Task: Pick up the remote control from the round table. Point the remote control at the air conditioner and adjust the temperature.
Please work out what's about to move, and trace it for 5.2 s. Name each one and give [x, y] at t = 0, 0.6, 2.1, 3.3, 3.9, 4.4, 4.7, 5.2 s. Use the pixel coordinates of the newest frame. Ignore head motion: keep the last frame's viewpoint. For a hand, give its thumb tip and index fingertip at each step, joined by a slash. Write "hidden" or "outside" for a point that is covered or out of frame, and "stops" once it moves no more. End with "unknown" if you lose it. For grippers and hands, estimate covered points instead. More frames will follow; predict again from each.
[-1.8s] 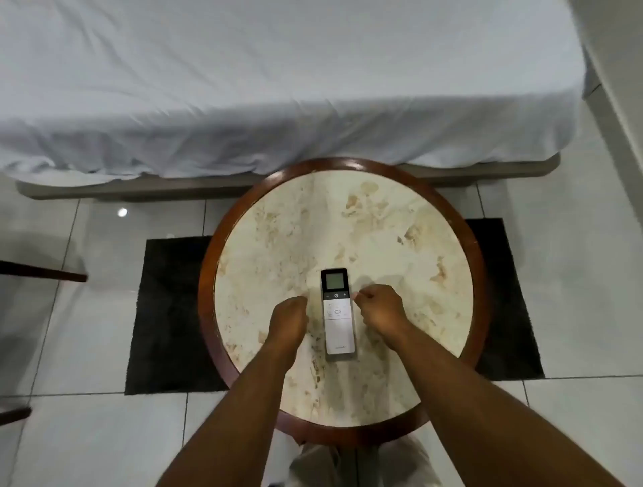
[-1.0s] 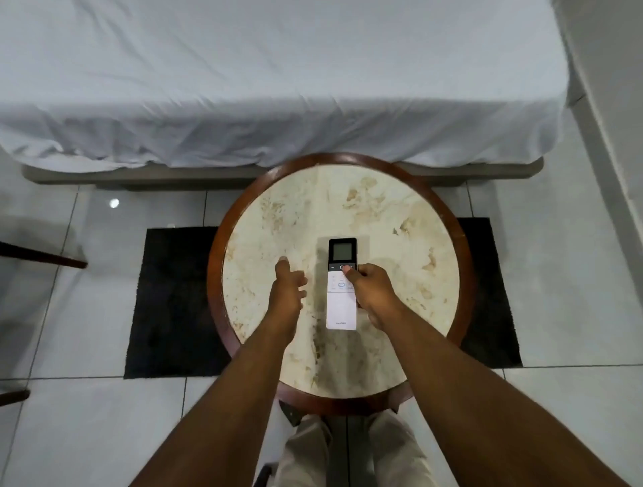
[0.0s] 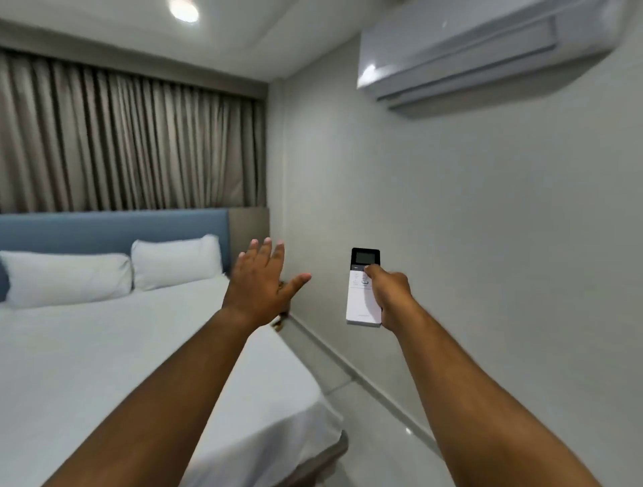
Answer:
white and black remote control: [364, 287] [480, 156] [529, 133] [522, 129] [514, 136] [504, 140] [499, 147] [493, 149]
left hand: [305, 273]/[278, 242] [423, 136]/[383, 88] [465, 128]/[422, 66] [460, 132]/[414, 67] [443, 136]/[396, 74] [436, 135]/[389, 76] [432, 139]/[383, 82] [428, 143]/[381, 83]
right hand: [367, 271]/[365, 280] [491, 132]/[485, 145] [546, 100]/[537, 116] [537, 95]/[526, 112] [528, 103]/[519, 119] [517, 109]/[509, 124] [510, 117]/[503, 130] [505, 119]/[498, 132]

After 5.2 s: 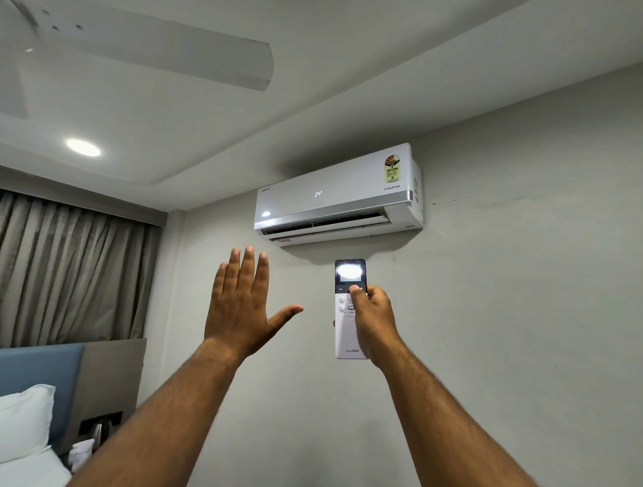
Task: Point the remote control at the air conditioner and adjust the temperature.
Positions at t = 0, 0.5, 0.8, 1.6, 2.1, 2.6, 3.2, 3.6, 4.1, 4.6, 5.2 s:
white and black remote control: [351, 308] [351, 301] [349, 301] [344, 303] [349, 308] [339, 308] [349, 310] [349, 310] [352, 304] [350, 300] [352, 292]
right hand: [355, 286]/[352, 295] [355, 279]/[352, 287] [353, 279]/[350, 287] [349, 280]/[345, 288] [350, 293]/[346, 301] [341, 299]/[339, 293] [349, 301]/[346, 289] [351, 303]/[347, 292] [353, 297]/[349, 286] [351, 293]/[348, 282] [351, 284]/[349, 274]

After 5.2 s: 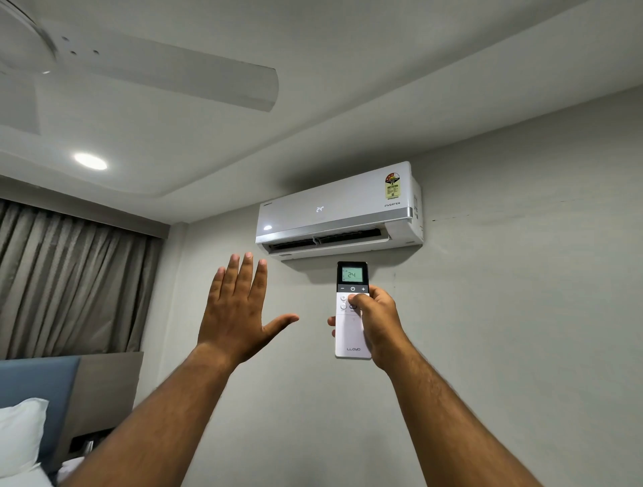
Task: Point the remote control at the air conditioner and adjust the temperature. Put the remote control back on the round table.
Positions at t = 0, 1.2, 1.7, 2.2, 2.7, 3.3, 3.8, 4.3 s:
white and black remote control: [353, 309] [350, 312] [346, 315] [334, 315] [260, 315] [25, 413] outside hidden
left hand: [293, 314]/[258, 261] [293, 315]/[257, 262] [289, 316]/[253, 263] [275, 309]/[241, 265] [193, 301]/[174, 288] outside/[6, 409] outside unknown
right hand: [352, 301]/[349, 291] [350, 304]/[346, 294] [345, 306]/[341, 296] [333, 307]/[329, 300] [256, 308]/[252, 300] [28, 399]/[24, 385] outside outside

